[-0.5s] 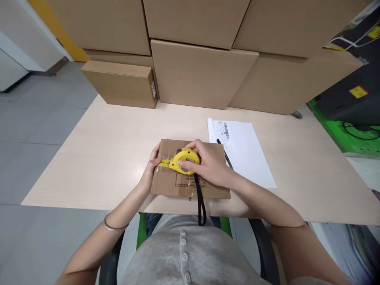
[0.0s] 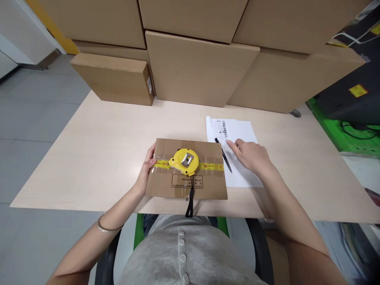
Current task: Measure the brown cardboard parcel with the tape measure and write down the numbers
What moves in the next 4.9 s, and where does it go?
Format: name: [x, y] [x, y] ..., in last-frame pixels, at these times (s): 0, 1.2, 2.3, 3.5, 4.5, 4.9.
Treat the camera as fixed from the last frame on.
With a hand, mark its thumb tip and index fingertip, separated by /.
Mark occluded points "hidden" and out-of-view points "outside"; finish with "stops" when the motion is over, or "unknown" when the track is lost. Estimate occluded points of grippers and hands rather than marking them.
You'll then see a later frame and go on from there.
black pen: [224, 155] [257, 163] stops
right hand: [227, 142]/[234, 153] [223, 164]/[233, 169] stops

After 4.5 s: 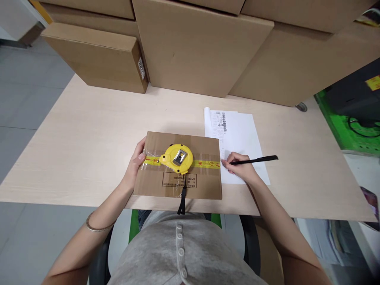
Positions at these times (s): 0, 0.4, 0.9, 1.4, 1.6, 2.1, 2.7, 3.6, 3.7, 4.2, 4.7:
yellow tape measure: [178, 159] [178, 159] [178, 159] [178, 159] [178, 159] [178, 159] [178, 159] [149, 158] [158, 159] [241, 161] [243, 166]
black pen: [253, 161] [253, 161] [253, 160] [252, 160] [253, 160] [253, 152] [219, 147] stops
left hand: [143, 152]/[151, 137] [142, 152]/[151, 137] [143, 153]/[151, 137] [143, 152]/[151, 137] [143, 152]/[151, 137] [143, 152]/[152, 137] [138, 150]/[156, 142] [141, 155]/[158, 143] [147, 158]/[158, 144] [145, 155]/[156, 147] [144, 155]/[155, 147]
right hand: [220, 160]/[231, 167] [219, 161]/[232, 167] [219, 161]/[231, 167] [219, 161]/[230, 167] [219, 162]/[232, 167] [223, 156]/[233, 163] [231, 144]/[237, 151] [147, 165]/[138, 155] [158, 167]/[150, 154] [238, 171]/[241, 155] [237, 175]/[236, 160]

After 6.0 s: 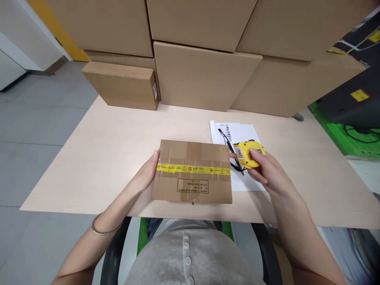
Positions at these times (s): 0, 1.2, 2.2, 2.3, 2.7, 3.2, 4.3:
brown cardboard parcel with yellow tape: [194, 171] [209, 170] [209, 163] [209, 163] [209, 162] [198, 160] [203, 170]
yellow tape measure: [249, 154] [176, 152] [276, 161] [276, 161] [279, 157] [196, 192] [194, 126]
left hand: [156, 150]/[174, 146] [154, 138]/[176, 145] [169, 152]/[178, 141] [169, 152]/[178, 141] [168, 152]/[177, 140] [172, 196]/[175, 166] [178, 131]/[189, 125]
right hand: [247, 147]/[239, 155] [170, 164]/[159, 152] [265, 168]/[262, 153] [265, 168]/[263, 154] [265, 165]/[260, 150] [190, 199]/[180, 186] [186, 135]/[184, 122]

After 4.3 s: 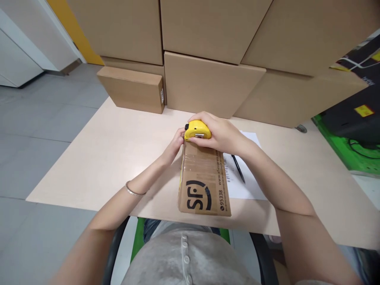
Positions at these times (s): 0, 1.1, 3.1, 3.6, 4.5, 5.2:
brown cardboard parcel with yellow tape: [204, 174] [203, 172] [190, 171] [193, 175] stops
yellow tape measure: [198, 131] [244, 140] [244, 186] [203, 180] stops
black pen: [238, 167] [238, 167] [238, 167] [238, 167] [237, 163] [246, 152]
left hand: [183, 134]/[193, 130] [192, 142]/[200, 129] [164, 155]/[168, 144] [171, 159]/[174, 145] [170, 160]/[172, 146] [167, 161]/[170, 147]
right hand: [190, 139]/[188, 126] [235, 148]/[233, 133] [238, 182]/[239, 180] [197, 181]/[203, 172] [239, 164]/[245, 175] [233, 157]/[236, 163]

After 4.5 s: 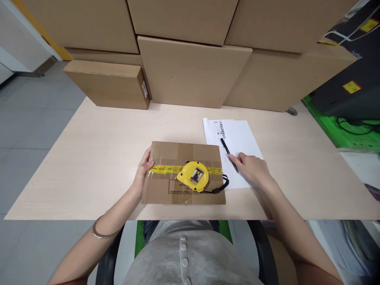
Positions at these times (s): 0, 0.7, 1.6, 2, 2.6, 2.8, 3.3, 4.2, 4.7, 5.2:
black pen: [229, 154] [236, 142] [245, 159] [244, 160] [243, 159] [244, 159] [242, 158] [241, 156] [239, 155] [237, 154]
right hand: [230, 155]/[237, 165] [223, 149]/[227, 154] [215, 163]/[226, 164] stops

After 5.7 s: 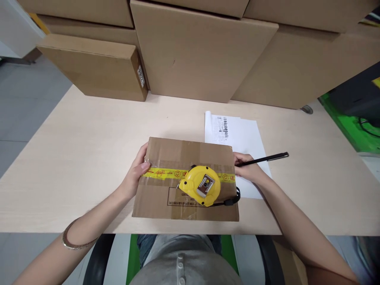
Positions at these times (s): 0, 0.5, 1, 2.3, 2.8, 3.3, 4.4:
yellow tape measure: [201, 184] [201, 184] [197, 180] [201, 171] [155, 168] [150, 170] [254, 168]
black pen: [262, 159] [219, 144] stops
left hand: [148, 160]/[158, 143] [150, 165]/[156, 147] [149, 164]/[154, 142] [145, 165]/[158, 148] [138, 163]/[157, 152] [141, 163]/[158, 153] [145, 168]/[156, 154]
right hand: [223, 165]/[236, 167] [231, 158]/[242, 168] [194, 196]/[198, 166] [205, 180]/[196, 161] [161, 177]/[144, 158] [156, 176]/[135, 162] [256, 178]/[251, 160]

